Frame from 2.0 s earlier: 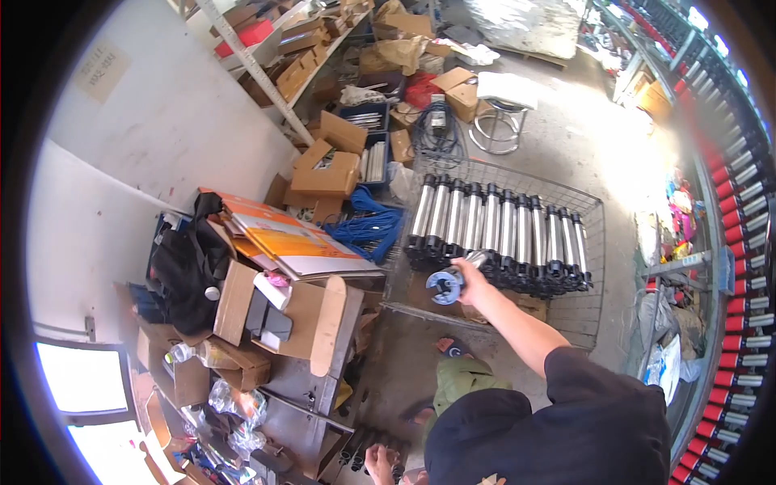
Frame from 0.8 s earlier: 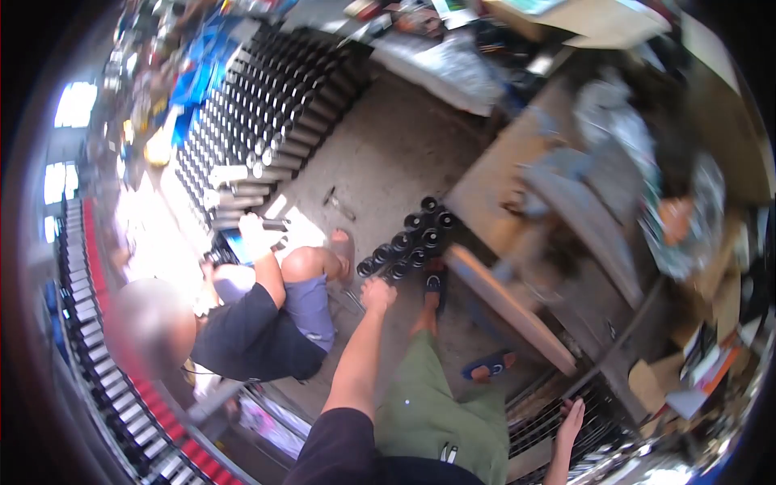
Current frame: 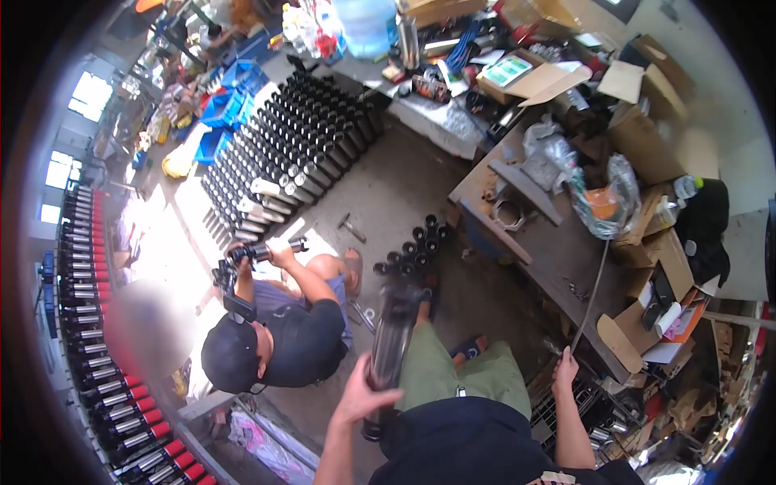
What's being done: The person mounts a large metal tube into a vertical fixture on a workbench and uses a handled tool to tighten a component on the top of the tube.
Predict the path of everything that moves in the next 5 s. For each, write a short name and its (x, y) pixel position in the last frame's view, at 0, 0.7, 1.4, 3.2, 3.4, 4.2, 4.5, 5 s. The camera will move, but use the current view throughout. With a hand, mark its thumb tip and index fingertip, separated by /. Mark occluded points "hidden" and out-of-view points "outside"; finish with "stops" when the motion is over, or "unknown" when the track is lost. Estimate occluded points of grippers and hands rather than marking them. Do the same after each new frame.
steel tube with black end caps: (390, 352) (526, 153) (532, 165) stops
long metal rod: (592, 297) (586, 352) (600, 323) (628, 136) (594, 122) (597, 141) (604, 163) (635, 194)
left hand: (401, 391)/(390, 363) (556, 105)/(544, 99) (571, 151)/(544, 119) (531, 183)/(519, 217) (509, 187)/(500, 193) (491, 59)/(472, 69) (501, 62)/(481, 69) (508, 91)/(504, 79)
right hand: (567, 347)/(557, 356) (540, 405)/(532, 416) (544, 395)/(537, 406) (655, 91)/(656, 95) (638, 83)/(639, 88) (696, 247)/(684, 268) (698, 274)/(686, 293) (667, 299)/(654, 316)

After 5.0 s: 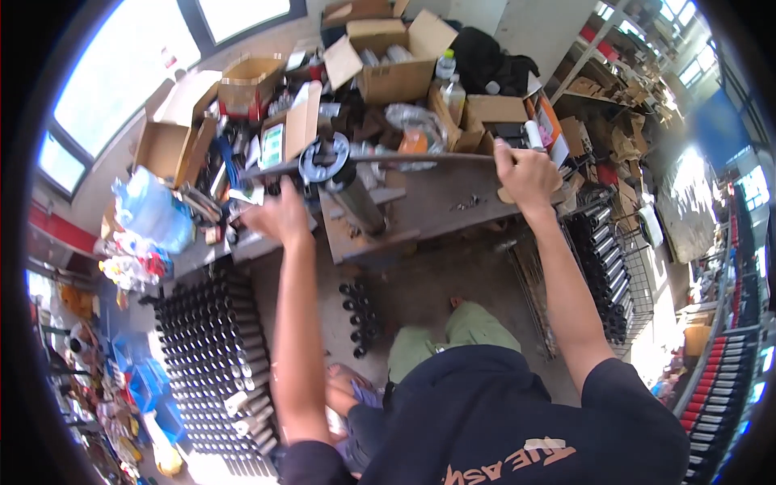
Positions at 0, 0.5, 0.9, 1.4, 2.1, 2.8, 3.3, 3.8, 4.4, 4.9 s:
steel tube with black end caps: (350, 196) (416, 202) (459, 166) (437, 196) (409, 219) (387, 219) (383, 207) (386, 206) (359, 205) (339, 190)
long metal rod: (394, 158) (550, 169) (513, 197) (510, 183) (499, 197) (477, 196) (470, 195) (469, 199) (466, 202) (463, 176)
left hand: (287, 175)/(277, 172) (378, 197)/(395, 179) (482, 221)/(478, 158) (407, 220)/(450, 209) (379, 234)/(424, 210) (358, 226)/(405, 209) (405, 246)/(423, 221) (386, 222)/(415, 225) (359, 220)/(386, 219) (356, 215)/(368, 216)
right hand: (497, 143)/(507, 157) (559, 207)/(558, 222) (497, 246)/(504, 265) (468, 230)/(469, 238) (492, 258)/(494, 267) (472, 248)/(480, 247) (482, 257)/(490, 255) (485, 260)/(493, 256) (479, 261)/(487, 254) (446, 207)/(451, 193)

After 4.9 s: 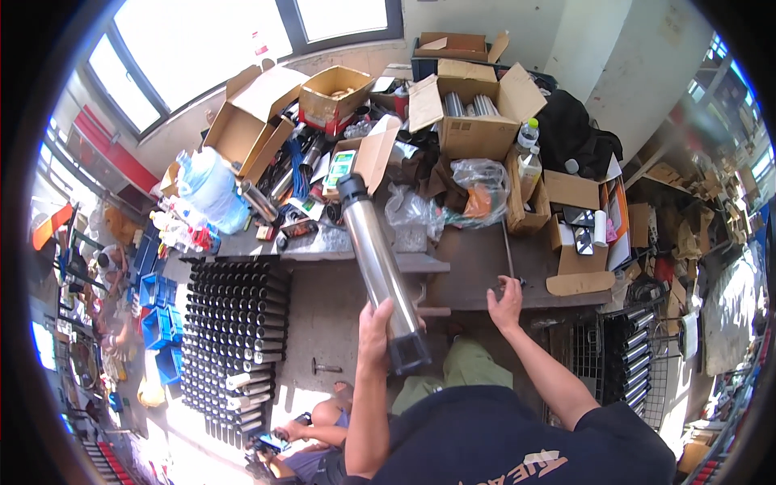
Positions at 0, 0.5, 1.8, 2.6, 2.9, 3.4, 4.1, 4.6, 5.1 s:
steel tube with black end caps: (381, 269) (385, 249) (377, 259) (387, 274) (376, 275) (442, 289) (559, 327) (623, 370) (648, 337)
dark brown rag: (441, 184) (430, 173) (351, 192) (394, 114) (412, 165) stops
left hand: (389, 299)/(403, 298) (427, 284)/(399, 279) (399, 299)/(376, 280) (420, 346)/(396, 313) (366, 351)/(377, 297) (408, 268)/(459, 278) (557, 314)/(569, 320) (610, 330)/(603, 339) (470, 372)/(465, 385)
right hand: (491, 291)/(500, 279) (436, 182)/(441, 176) (381, 165)/(378, 167) (402, 136)/(422, 112) (456, 201)/(468, 192) (543, 354)/(542, 354) (561, 383)/(543, 372) (606, 399)/(598, 398) (622, 350)/(624, 354)

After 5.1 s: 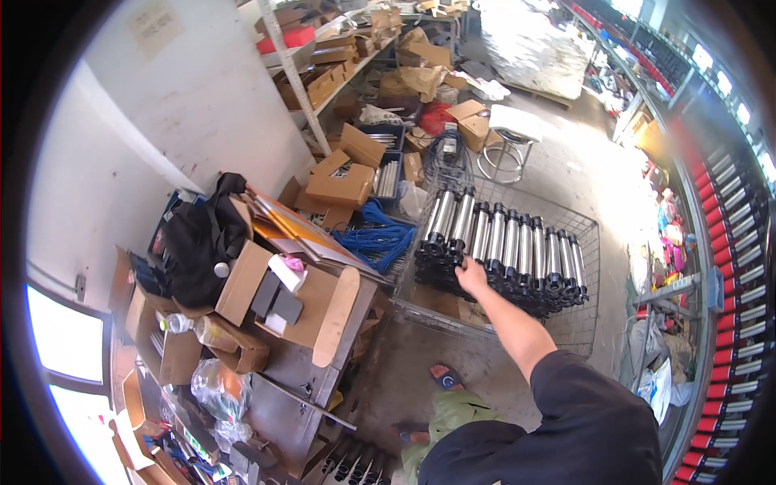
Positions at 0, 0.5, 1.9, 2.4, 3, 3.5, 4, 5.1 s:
steel tube with black end caps: hidden hidden (394, 482) outside outside outside outside outside
long metal rod: (306, 401) (306, 401) (299, 398) (306, 382) (315, 442) (294, 457) (258, 446) (197, 464)
left hand: (371, 462)/(381, 471) (387, 482)/(387, 482) outside outside outside outside outside (167, 478)/(162, 462)
right hand: (456, 269)/(463, 264) (381, 387)/(393, 389) (350, 395)/(357, 394) (365, 381)/(379, 373) (393, 429)/(411, 423) (376, 443)/(391, 436) (317, 415)/(326, 406) outside

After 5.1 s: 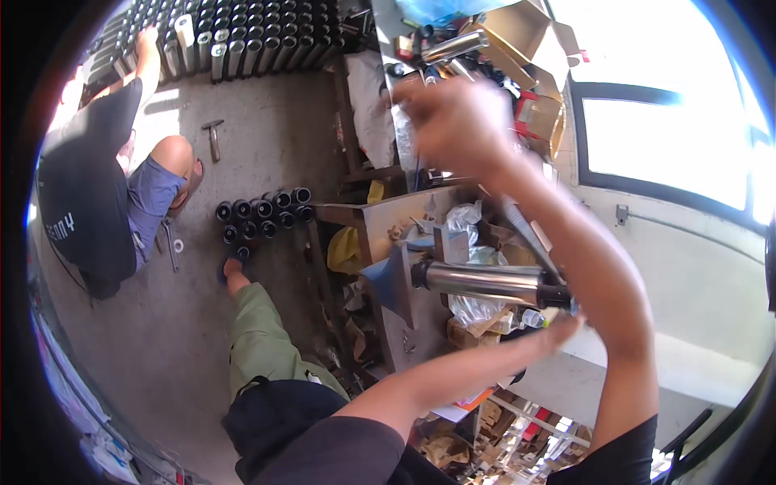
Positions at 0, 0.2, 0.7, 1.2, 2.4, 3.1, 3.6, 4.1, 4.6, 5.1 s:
steel tube with black end caps: (487, 283) (487, 283) (487, 283) (487, 283) (487, 283) (487, 283) (487, 283) (489, 280) (543, 388) (538, 384)
long metal rod: (521, 230) (561, 309) (536, 273) (512, 298) (540, 249) (549, 322) (540, 340) (590, 384) (481, 420) (458, 414)
left hand: (586, 328)/(581, 331) (535, 387)/(519, 392) (524, 245)/(519, 235) (569, 179)/(570, 170) (494, 254)/(481, 240) (539, 224)/(546, 205) (559, 227)/(563, 215) (493, 261)/(484, 281) (536, 381)/(519, 397) (544, 360)/(516, 380)
right hand: (416, 121)/(397, 106) (596, 210)/(593, 206) (566, 275)/(572, 264) (517, 375)/(514, 385) (567, 249)/(567, 247) (528, 379)/(531, 377) (509, 414)/(516, 416) (518, 390)/(511, 396) (346, 406)/(334, 414) (337, 386)/(331, 389)

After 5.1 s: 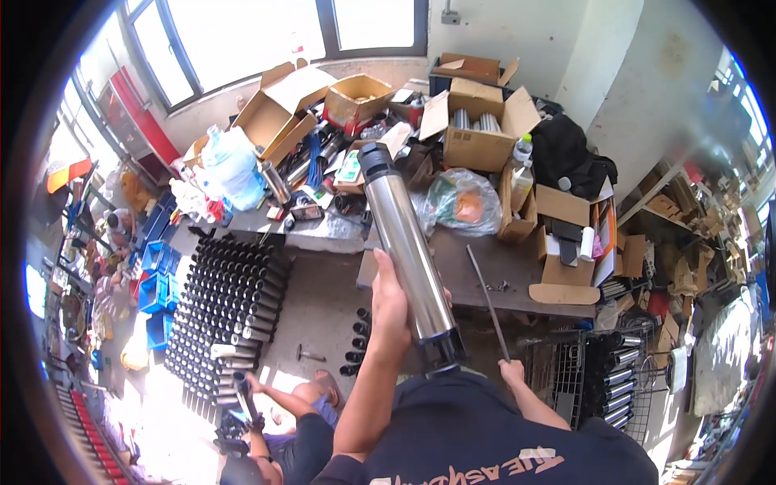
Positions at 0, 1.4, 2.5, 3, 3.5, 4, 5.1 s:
steel tube with black end caps: (407, 255) (386, 290) (364, 291) (352, 284) (364, 281) (363, 274) (455, 291)
long metal rod: (489, 306) (481, 301) (479, 303) (472, 300) (472, 300) (477, 298) (504, 305)
left hand: (373, 252)/(425, 261) (350, 281)/(399, 272) (341, 285)/(383, 283) (332, 284)/(373, 274) (342, 270)/(377, 277) (341, 259)/(379, 262) (426, 287)/(469, 313)
right hand: (501, 362)/(504, 368) (487, 346)/(488, 358) (485, 322)/(483, 330) (496, 348)/(496, 355) (500, 368)/(501, 374) (487, 353)/(492, 357) (489, 377)/(490, 371)

